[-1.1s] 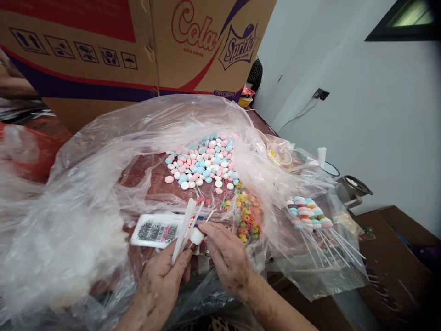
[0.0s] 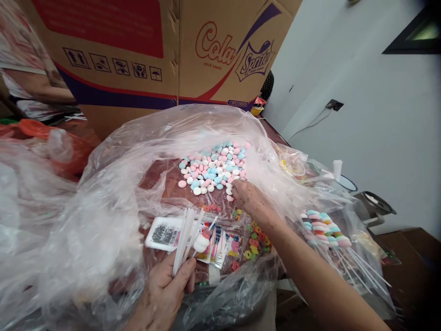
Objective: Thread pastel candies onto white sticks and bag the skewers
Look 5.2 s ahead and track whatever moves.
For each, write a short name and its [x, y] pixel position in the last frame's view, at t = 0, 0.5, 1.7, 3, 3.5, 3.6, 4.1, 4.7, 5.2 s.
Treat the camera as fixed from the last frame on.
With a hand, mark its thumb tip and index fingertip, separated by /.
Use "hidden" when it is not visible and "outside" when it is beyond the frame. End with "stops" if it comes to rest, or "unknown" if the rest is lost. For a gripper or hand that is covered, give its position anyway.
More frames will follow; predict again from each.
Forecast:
bundle of white sticks: [184, 239] [184, 239] [185, 240] [185, 234] [188, 230] [188, 230] [183, 233] [183, 234] [173, 239]
candy skewer on a white stick: [202, 242] [202, 242] [202, 243] [200, 238] [199, 236] [199, 236] [196, 236] [197, 239] [194, 237]
pink round candy: hidden hidden hidden [226, 193] [215, 209] [213, 211] [208, 216] [199, 233] [197, 230]
white round candy: hidden hidden [231, 190] [230, 191] [219, 205] [217, 206] [211, 211] [201, 228] [199, 224]
left hand: [196, 257]/[193, 280] [197, 258]/[194, 279] [196, 257]/[193, 277] [194, 252]/[192, 273] [192, 250]/[189, 269] [191, 250]/[186, 275] [191, 249]/[190, 268] [195, 251]/[190, 272] [191, 256]/[186, 279]
right hand: [235, 191]/[233, 193] [236, 194]/[231, 189] [235, 195]/[232, 195] [228, 195]/[228, 193] [218, 209]/[219, 203] [215, 211]/[215, 206] [211, 215]/[203, 206] [207, 234]/[192, 221] [253, 208]/[248, 212]

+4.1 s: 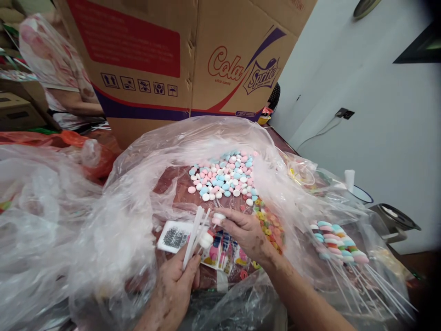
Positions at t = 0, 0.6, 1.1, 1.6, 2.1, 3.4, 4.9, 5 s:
bundle of white sticks: [194, 237] [193, 238] [184, 242] [183, 244] [184, 243] [187, 243] [194, 245] [193, 245]
candy skewer on a white stick: [206, 240] [207, 243] [203, 241] [203, 242] [203, 242] [206, 243] [209, 249] [209, 249]
pink round candy: [217, 222] [209, 238] [206, 235] [206, 236] [206, 236] [209, 237] [212, 246] [212, 245]
white round candy: [220, 217] [211, 233] [209, 229] [209, 229] [209, 230] [212, 230] [215, 242] [214, 240]
left hand: [201, 253]/[199, 272] [205, 256]/[199, 276] [201, 260]/[195, 283] [200, 263]/[196, 287] [201, 260]/[196, 282] [201, 263]/[196, 290] [205, 261]/[198, 289] [205, 260]/[198, 288]
right hand: [220, 221]/[213, 211] [217, 239]/[203, 225] [261, 216]/[256, 220] [257, 234]/[248, 233] [263, 231]/[262, 238] [258, 227]/[257, 236] [219, 243]/[212, 242] [222, 232]/[214, 226]

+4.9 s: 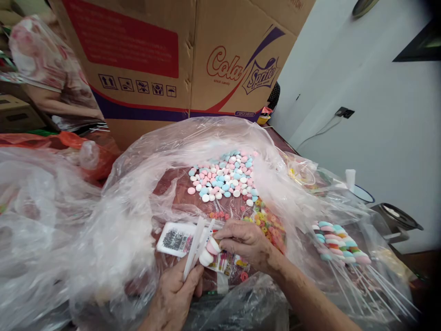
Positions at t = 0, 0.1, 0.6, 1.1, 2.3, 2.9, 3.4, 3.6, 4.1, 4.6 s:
bundle of white sticks: [194, 247] [193, 247] [187, 242] stops
pink round candy: [212, 248] [212, 247] [208, 240] stops
white round candy: [215, 244] [215, 241] [211, 235] stops
left hand: [205, 263]/[198, 292] [205, 263]/[199, 290] [203, 259]/[198, 286] [202, 257]/[199, 278] [203, 258]/[198, 286] stops
right hand: [219, 245]/[212, 244] [222, 234]/[214, 228] [229, 195]/[225, 194] [219, 194]/[215, 195] unknown

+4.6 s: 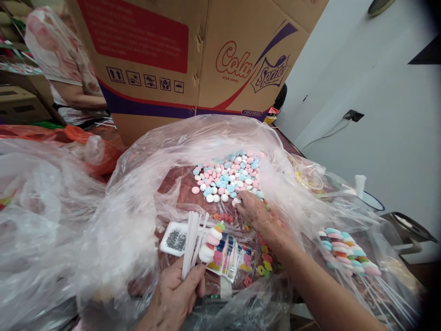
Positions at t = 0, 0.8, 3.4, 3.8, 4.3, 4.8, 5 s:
candy skewer on a white stick: [210, 246] [214, 246] [349, 248] [355, 247] stops
candy skewer on a white stick: hidden hidden [205, 233] [210, 236] [208, 239] [214, 242] [214, 243]
white round candy: [241, 199] [235, 206] hidden hidden hidden hidden hidden
left hand: [206, 262]/[201, 287] [208, 262]/[202, 288] [206, 259]/[203, 278] [207, 260]/[207, 263] [205, 262]/[206, 265] [210, 263]/[203, 283] [208, 262]/[202, 284]

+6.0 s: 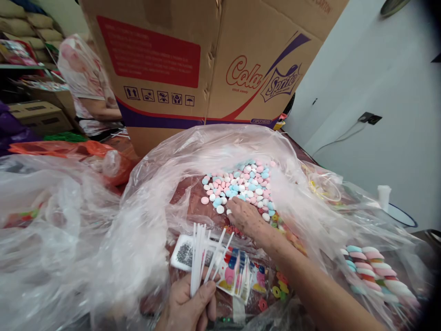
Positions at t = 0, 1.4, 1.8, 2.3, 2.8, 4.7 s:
left hand: [214, 279]/[215, 304] [217, 278]/[218, 287] [214, 279]/[219, 285] [214, 278]/[219, 288] [216, 278]/[217, 283] [218, 278]/[213, 286]
right hand: [233, 212]/[228, 212] [231, 217]/[226, 220] [231, 209]/[226, 211] [228, 213]/[224, 214] [228, 215]/[222, 216] [224, 254]/[212, 250]

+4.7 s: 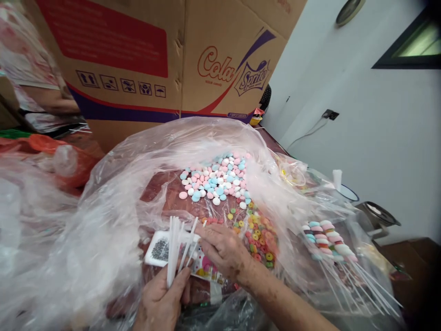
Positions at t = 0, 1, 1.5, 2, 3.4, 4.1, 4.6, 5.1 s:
bundle of white sticks: [174, 249] [175, 250] [176, 251] [176, 251] [177, 251] [177, 251] [178, 250] [190, 255]
candy skewer on a white stick: [196, 244] [197, 248] [198, 248] [197, 249] [197, 249] [198, 249] [199, 250] [209, 258]
left hand: [194, 267]/[191, 276] [196, 270]/[185, 301] [195, 266]/[188, 300] [196, 268]/[190, 291] [196, 270]/[186, 300] [195, 270]/[193, 273] [196, 269]/[187, 298] [199, 277]/[197, 299]
right hand: [199, 243]/[187, 241] [239, 209]/[238, 214] [243, 202]/[237, 204] [238, 210]/[237, 215] [237, 213]/[234, 212] [242, 226]/[242, 229] [239, 234]/[231, 234] [234, 229]/[234, 225]

